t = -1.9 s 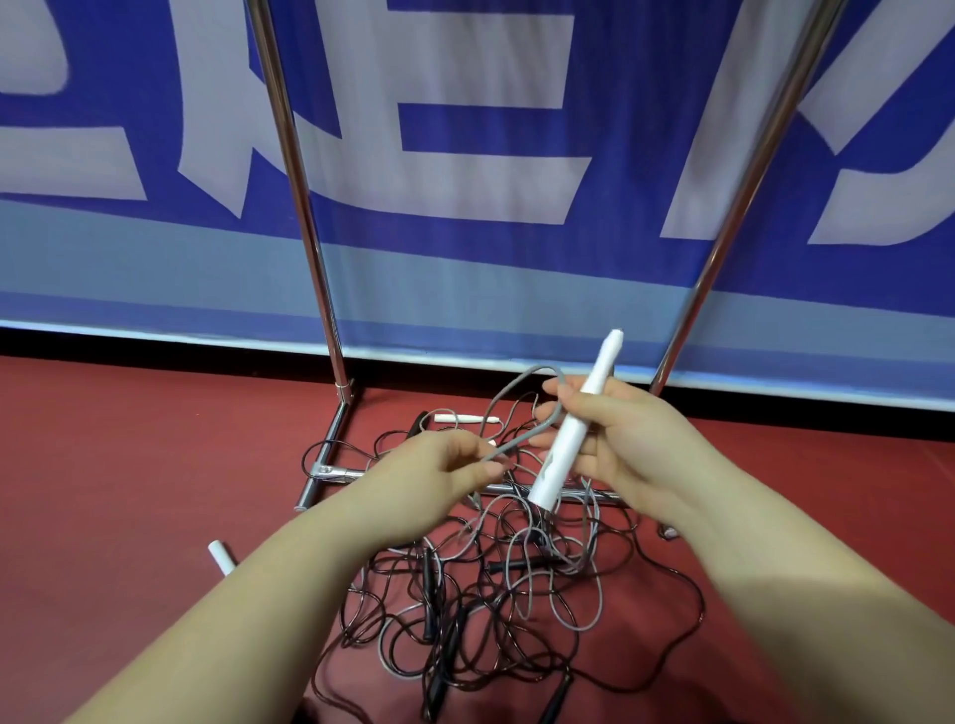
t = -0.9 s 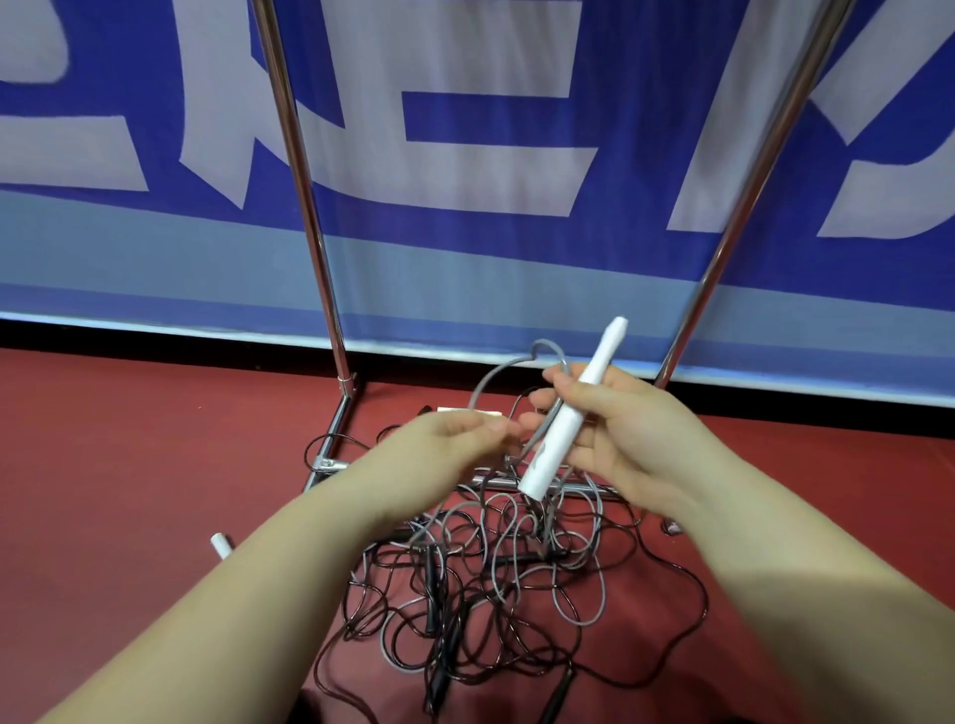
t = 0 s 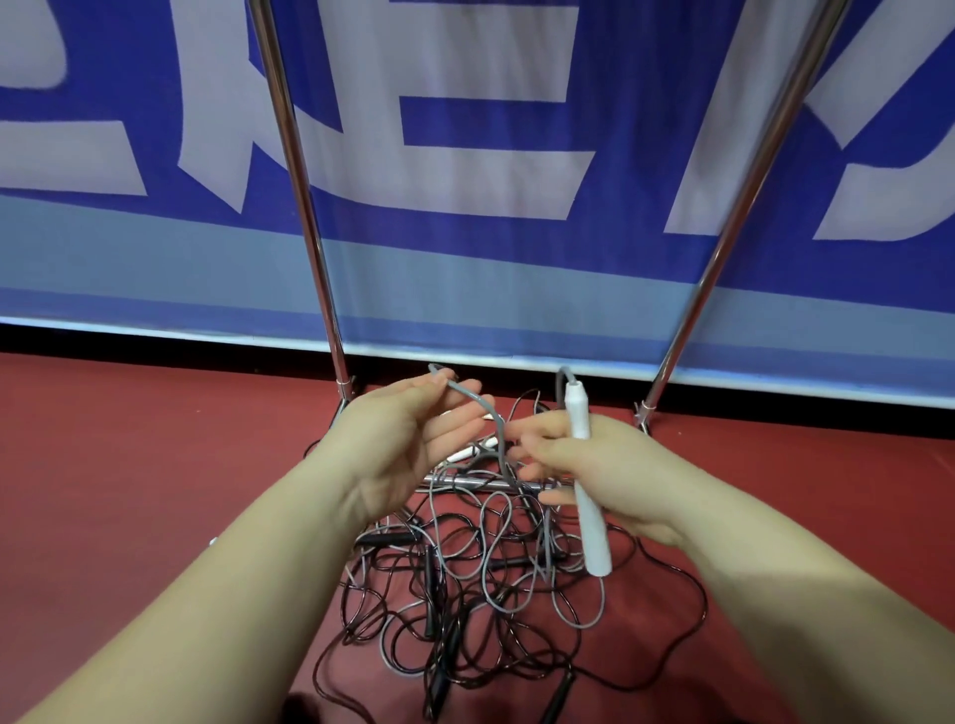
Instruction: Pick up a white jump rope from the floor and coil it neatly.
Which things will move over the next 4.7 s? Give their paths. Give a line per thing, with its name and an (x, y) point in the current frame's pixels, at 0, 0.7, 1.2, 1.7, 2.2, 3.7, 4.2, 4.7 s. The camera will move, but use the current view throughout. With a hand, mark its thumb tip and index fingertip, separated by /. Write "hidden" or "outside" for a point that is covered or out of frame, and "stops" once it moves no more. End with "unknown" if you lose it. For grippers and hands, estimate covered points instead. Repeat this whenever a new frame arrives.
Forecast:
white-handled jump rope with gray cord: (579, 470) (606, 472) (562, 472) (600, 472) (604, 478) (547, 486) (603, 469) (525, 487)
left hand: (449, 375)/(464, 376) (541, 476)/(547, 495) (472, 396)/(487, 405) (509, 412)/(534, 441) (487, 409)/(508, 421) (461, 371)/(474, 377) (498, 460)/(520, 464) (450, 394)/(463, 377)
right hand: (512, 437)/(491, 435) (565, 389)/(554, 391) (520, 456)/(511, 471) (551, 392)/(539, 395) (543, 414)/(522, 414) (516, 451)/(507, 470) (573, 373)/(551, 377) (495, 480)/(494, 504)

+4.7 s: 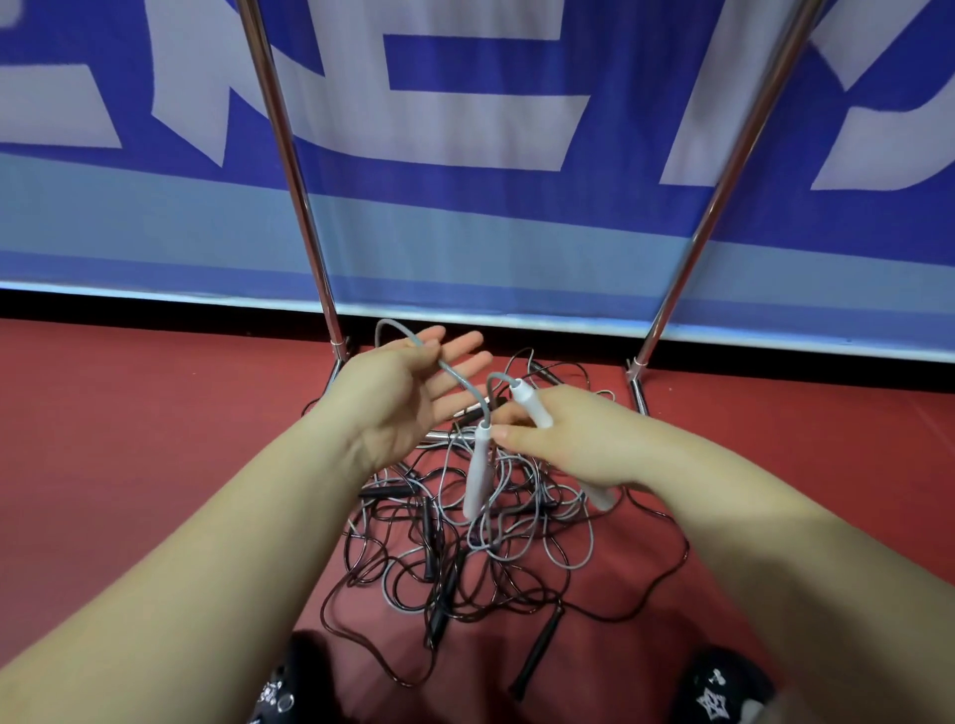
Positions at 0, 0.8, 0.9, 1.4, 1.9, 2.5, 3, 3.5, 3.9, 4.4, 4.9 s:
white-handled jump rope with gray cord: (515, 433) (545, 399) (539, 399) (494, 379) (467, 393) (495, 365) (431, 301) (441, 297) (422, 363) (504, 416) (529, 454)
left hand: (441, 345)/(453, 328) (532, 401)/(534, 422) (528, 408)/(538, 421) (516, 390)/(535, 390) (483, 413)/(490, 413) (512, 410)/(495, 431) (447, 318)/(468, 340) (454, 320)/(475, 329) (438, 376)/(407, 414) (516, 440)/(461, 466) (517, 474)/(476, 499)
right hand: (485, 427)/(484, 450) (538, 324)/(510, 338) (538, 320)/(505, 334) (521, 303)/(495, 406) (555, 292)/(549, 350) (593, 268)/(579, 316) (490, 354)/(474, 391) (448, 387)/(470, 457) (493, 395)/(515, 407) (522, 359)/(545, 363) (538, 379)/(543, 395)

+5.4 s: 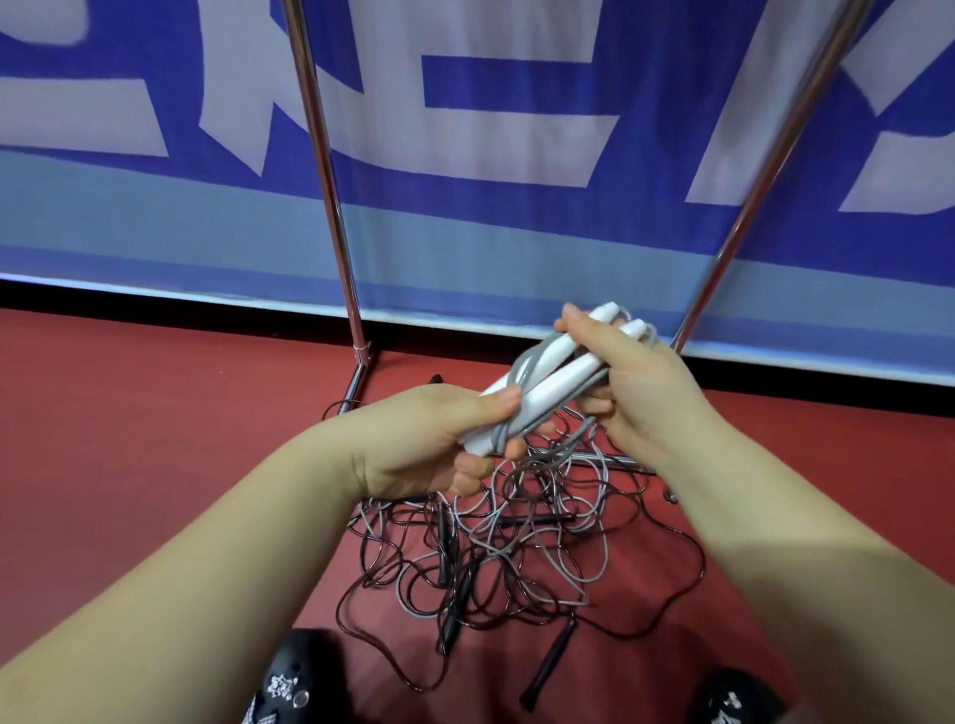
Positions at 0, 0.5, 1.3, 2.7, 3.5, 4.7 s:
white-handled jump rope with gray cord: (549, 382) (551, 357) (546, 341) (565, 357) (511, 391) (589, 353)
left hand: (532, 392)/(554, 437) (533, 395)/(533, 391) (473, 300)/(500, 291) (481, 303)/(525, 319) (490, 339)/(488, 366) (525, 326)/(547, 334)
right hand: (557, 306)/(558, 329) (591, 288)/(576, 311) (578, 279)/(540, 319) (501, 348)/(505, 391) (514, 386)/(525, 385) (543, 334)/(520, 373)

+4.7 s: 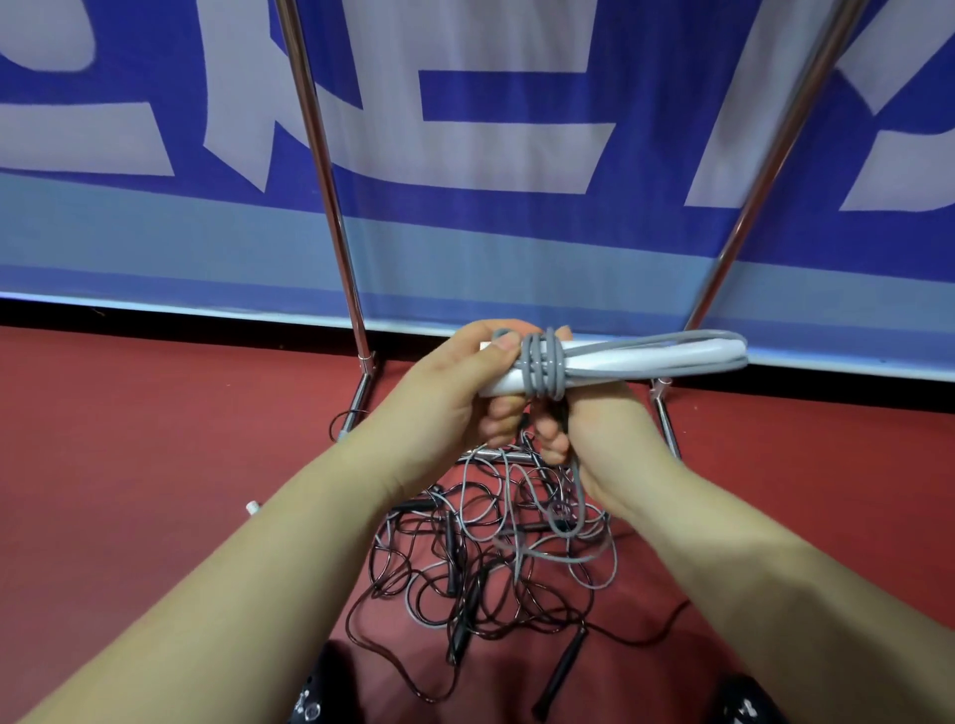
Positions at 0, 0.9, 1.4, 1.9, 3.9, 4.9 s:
white-handled jump rope with gray cord: (589, 363) (523, 409) (582, 432) (547, 356) (564, 365) (546, 412)
left hand: (524, 338)/(547, 345) (490, 371)/(495, 375) (519, 374)/(540, 393) (480, 327)/(493, 329) (488, 328)/(504, 333) (491, 356)/(508, 373)
right hand: (543, 344)/(522, 383) (530, 401)/(538, 403) (552, 376)/(560, 421) (529, 378)/(509, 413) (536, 382)/(539, 406) (554, 372)/(599, 433)

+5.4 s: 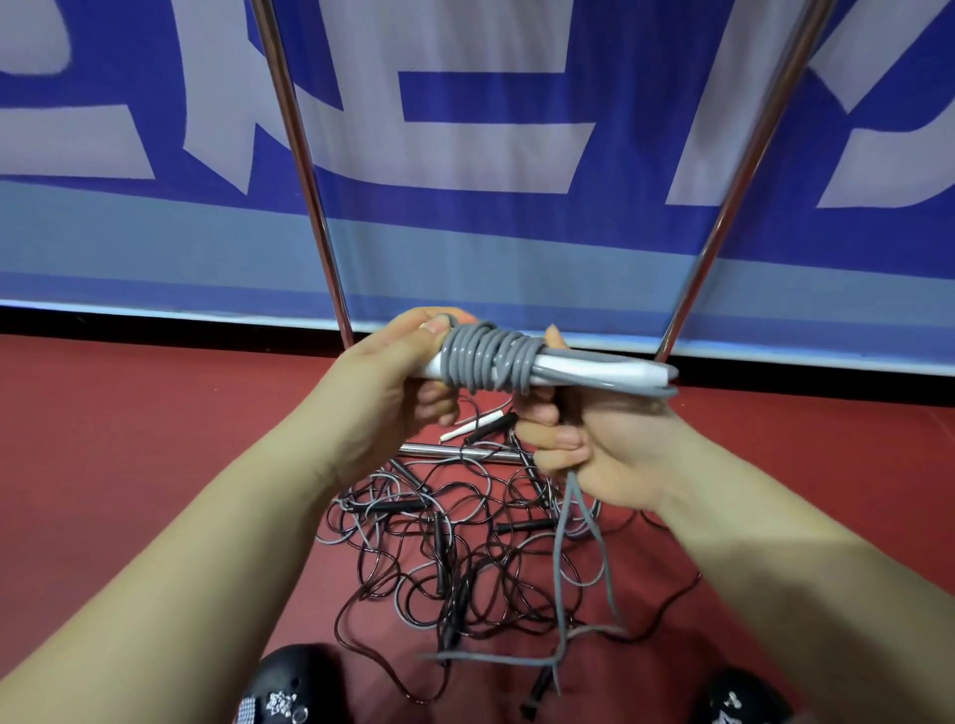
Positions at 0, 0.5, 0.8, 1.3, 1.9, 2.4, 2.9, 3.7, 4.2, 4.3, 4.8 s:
white-handled jump rope with gray cord: (531, 366) (466, 356) (500, 381) (532, 407) (480, 344) (493, 364) (504, 407) (511, 342) (525, 339) (517, 348) (496, 380)
left hand: (455, 322)/(481, 340) (407, 311)/(418, 319) (449, 336)/(456, 345) (461, 348)/(488, 358) (406, 301)/(429, 310) (428, 324)/(438, 333) (439, 352)/(465, 369) (423, 328)/(454, 329) (480, 339)/(488, 323) (486, 338)/(477, 316) (531, 424)/(514, 395)
right hand: (534, 333)/(543, 389) (491, 403)/(511, 429) (529, 370)/(534, 380) (549, 371)/(559, 421) (502, 373)/(475, 409) (530, 373)/(545, 377) (540, 401)/(558, 442) (551, 334)/(506, 368) (572, 308)/(569, 354) (566, 315)/(576, 362) (521, 345)/(562, 399)

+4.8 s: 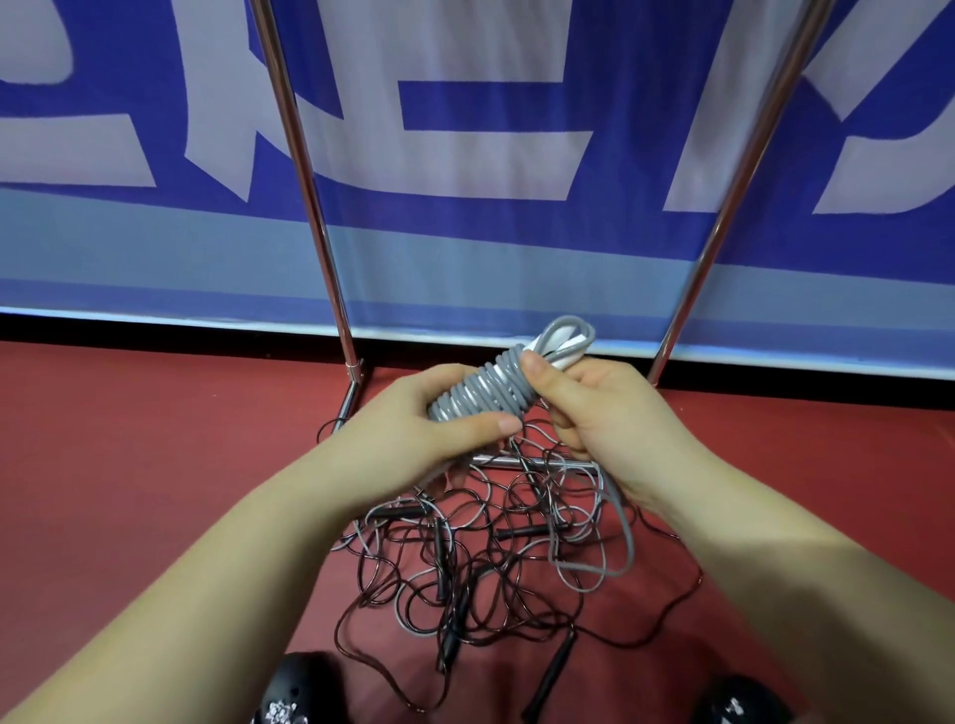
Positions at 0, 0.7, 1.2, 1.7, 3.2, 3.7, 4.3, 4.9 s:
white-handled jump rope with gray cord: (497, 388) (450, 387) (491, 470) (500, 496) (507, 459) (489, 378) (445, 380) (530, 476)
left hand: (532, 432)/(515, 403) (459, 395)/(448, 393) (510, 482)/(488, 477) (488, 532)/(498, 493) (507, 496)/(506, 459) (485, 401)/(491, 405) (451, 383)/(444, 383) (531, 512)/(539, 467)
right hand: (522, 354)/(563, 407) (517, 424)/(529, 437) (525, 429)/(524, 431) (532, 469)/(547, 483) (534, 404)/(536, 421) (557, 354)/(550, 364) (486, 448)/(468, 426) (532, 416)/(556, 416)

